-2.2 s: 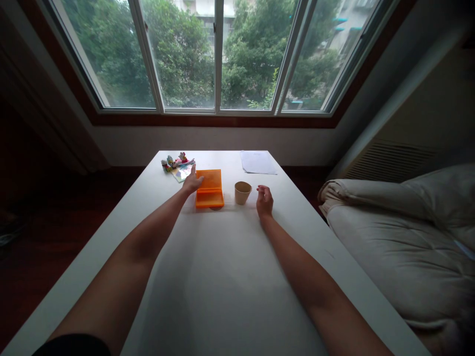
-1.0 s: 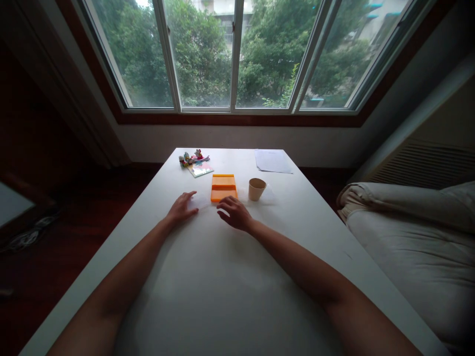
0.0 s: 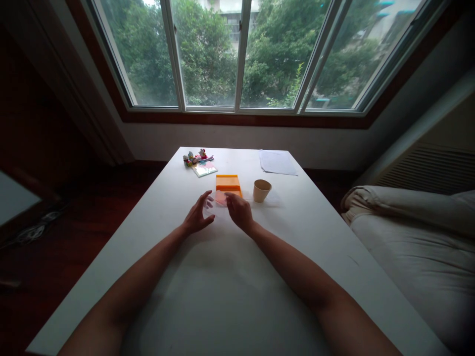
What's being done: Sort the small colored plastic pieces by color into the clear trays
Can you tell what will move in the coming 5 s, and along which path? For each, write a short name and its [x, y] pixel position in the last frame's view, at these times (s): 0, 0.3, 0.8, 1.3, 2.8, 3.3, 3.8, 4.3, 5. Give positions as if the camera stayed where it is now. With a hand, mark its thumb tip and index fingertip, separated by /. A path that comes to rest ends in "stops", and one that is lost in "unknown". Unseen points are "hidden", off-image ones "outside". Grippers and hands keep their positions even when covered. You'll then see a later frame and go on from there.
clear hinged plastic box: [220, 200] [217, 199] [199, 190] [203, 190] [208, 191] stops
small clear plastic box with label: [256, 206] [254, 206] [251, 206] [247, 206] [238, 203] [233, 206] [238, 206] [241, 206] [243, 207]
left hand: [215, 217]/[212, 193] [207, 218]/[214, 199] [198, 197]/[195, 184] [198, 193]/[200, 189] [232, 210]/[234, 198] [234, 208]/[229, 200] [234, 211]/[232, 197] [234, 218]/[240, 204] [236, 214]/[240, 204]
right hand: [229, 201]/[225, 197] [231, 194]/[227, 197] [245, 198]/[243, 195] [244, 205]/[240, 199] [240, 207]/[245, 205] [237, 211]/[235, 207] [247, 203]/[243, 197] [251, 199]/[247, 196] [254, 199]/[249, 194]

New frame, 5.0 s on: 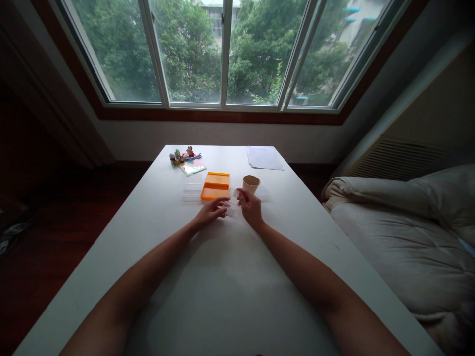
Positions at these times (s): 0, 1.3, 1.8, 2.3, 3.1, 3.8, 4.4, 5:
small clear plastic box with label: [232, 204] [227, 193] [236, 191] stops
left hand: [226, 211]/[230, 200] [221, 203]/[220, 193] [194, 191]/[196, 187] [192, 189]/[194, 180] [197, 189]/[198, 183] [205, 196]/[206, 189] [208, 200]/[207, 199] [206, 200]/[206, 199]
right hand: [243, 194]/[238, 190] [232, 202]/[230, 202] [243, 197]/[241, 197] [243, 198]/[241, 198] [242, 199]/[240, 196] [243, 199]/[241, 194] [241, 200]/[240, 193] [238, 201]/[237, 193]

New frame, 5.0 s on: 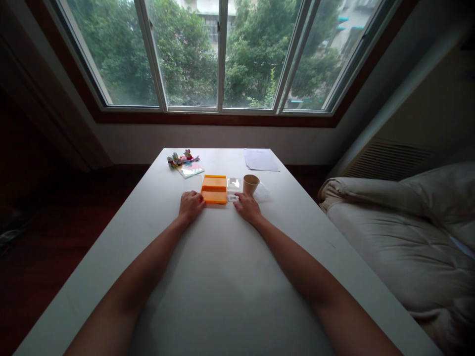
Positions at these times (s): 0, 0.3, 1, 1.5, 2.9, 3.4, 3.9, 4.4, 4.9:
clear hinged plastic box: [262, 194] [262, 194] [262, 190] [257, 177] [227, 202] [229, 199] [242, 192] [269, 193] [267, 193]
left hand: [204, 202]/[204, 201] [204, 202]/[205, 201] [205, 199]/[207, 197] [223, 206]/[225, 198] [220, 210]/[220, 191] [217, 208]/[217, 188] [223, 209]/[220, 191] [221, 211]/[225, 203] [222, 211]/[226, 204]
right hand: [235, 202]/[235, 194] [236, 202]/[235, 194] [260, 193]/[266, 188] [258, 189]/[263, 180] [245, 191]/[239, 190] [240, 192]/[238, 187] [249, 186]/[243, 189] [280, 184]/[279, 188] [276, 187]/[275, 187]

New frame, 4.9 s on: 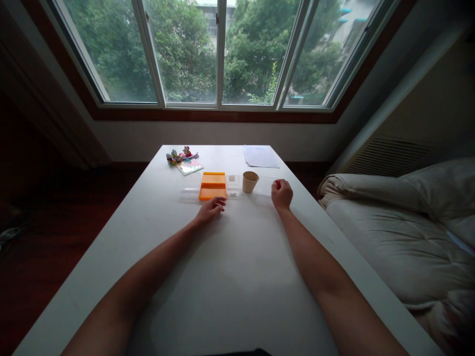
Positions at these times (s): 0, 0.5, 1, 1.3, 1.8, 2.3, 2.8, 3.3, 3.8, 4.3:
brown paper cup: [249, 182] [249, 182] [249, 182] [249, 182] [251, 179] [226, 199] [226, 201] [228, 205] stops
pile of small colored plastic pieces: hidden hidden hidden hidden [251, 181] [227, 202] hidden hidden hidden hidden
left hand: [222, 208]/[226, 201] [222, 209]/[226, 202] [222, 209]/[226, 203] [222, 209]/[227, 203] [222, 208]/[226, 203] [217, 197]/[221, 197] [218, 201]/[220, 198] [212, 197]/[219, 196] stops
right hand: [276, 184]/[274, 184] [260, 191]/[259, 192] [263, 191]/[258, 190] [258, 186]/[260, 177] [252, 187]/[255, 185] [229, 209]/[229, 192] [228, 212]/[226, 193] [229, 216]/[224, 197] [229, 215]/[226, 202] [229, 212]/[228, 196]

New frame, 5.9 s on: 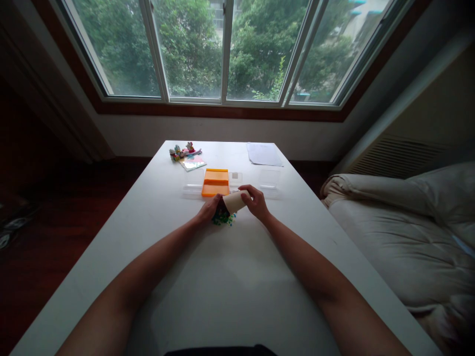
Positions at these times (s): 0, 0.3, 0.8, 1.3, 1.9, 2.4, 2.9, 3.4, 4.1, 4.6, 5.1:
brown paper cup: [235, 202] [237, 200] [237, 199] [235, 199] [230, 196] [256, 182] stops
right hand: [242, 193]/[240, 191] [247, 190]/[241, 189] [249, 188]/[243, 187] [251, 186]/[240, 188] [231, 206]/[232, 187] [249, 187]/[259, 180] [253, 186]/[264, 179] [254, 188]/[261, 181] [258, 191]/[263, 186] [255, 188]/[253, 188] [221, 214]/[215, 212]

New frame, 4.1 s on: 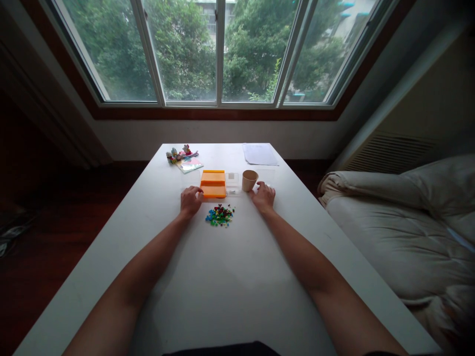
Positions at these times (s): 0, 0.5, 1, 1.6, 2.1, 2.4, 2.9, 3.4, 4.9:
left hand: [202, 194]/[204, 193] [206, 196]/[208, 197] [205, 196]/[207, 197] [207, 197]/[209, 198] [207, 198]/[209, 198] [209, 199]/[212, 199] [212, 202]/[215, 203] stops
right hand: [252, 190]/[257, 184] [247, 187]/[246, 187] [215, 213]/[210, 211] [222, 207]/[218, 205] [223, 206]/[219, 205] [221, 208]/[216, 206] [221, 210]/[216, 206] [221, 211]/[216, 209] [220, 206]/[219, 201]

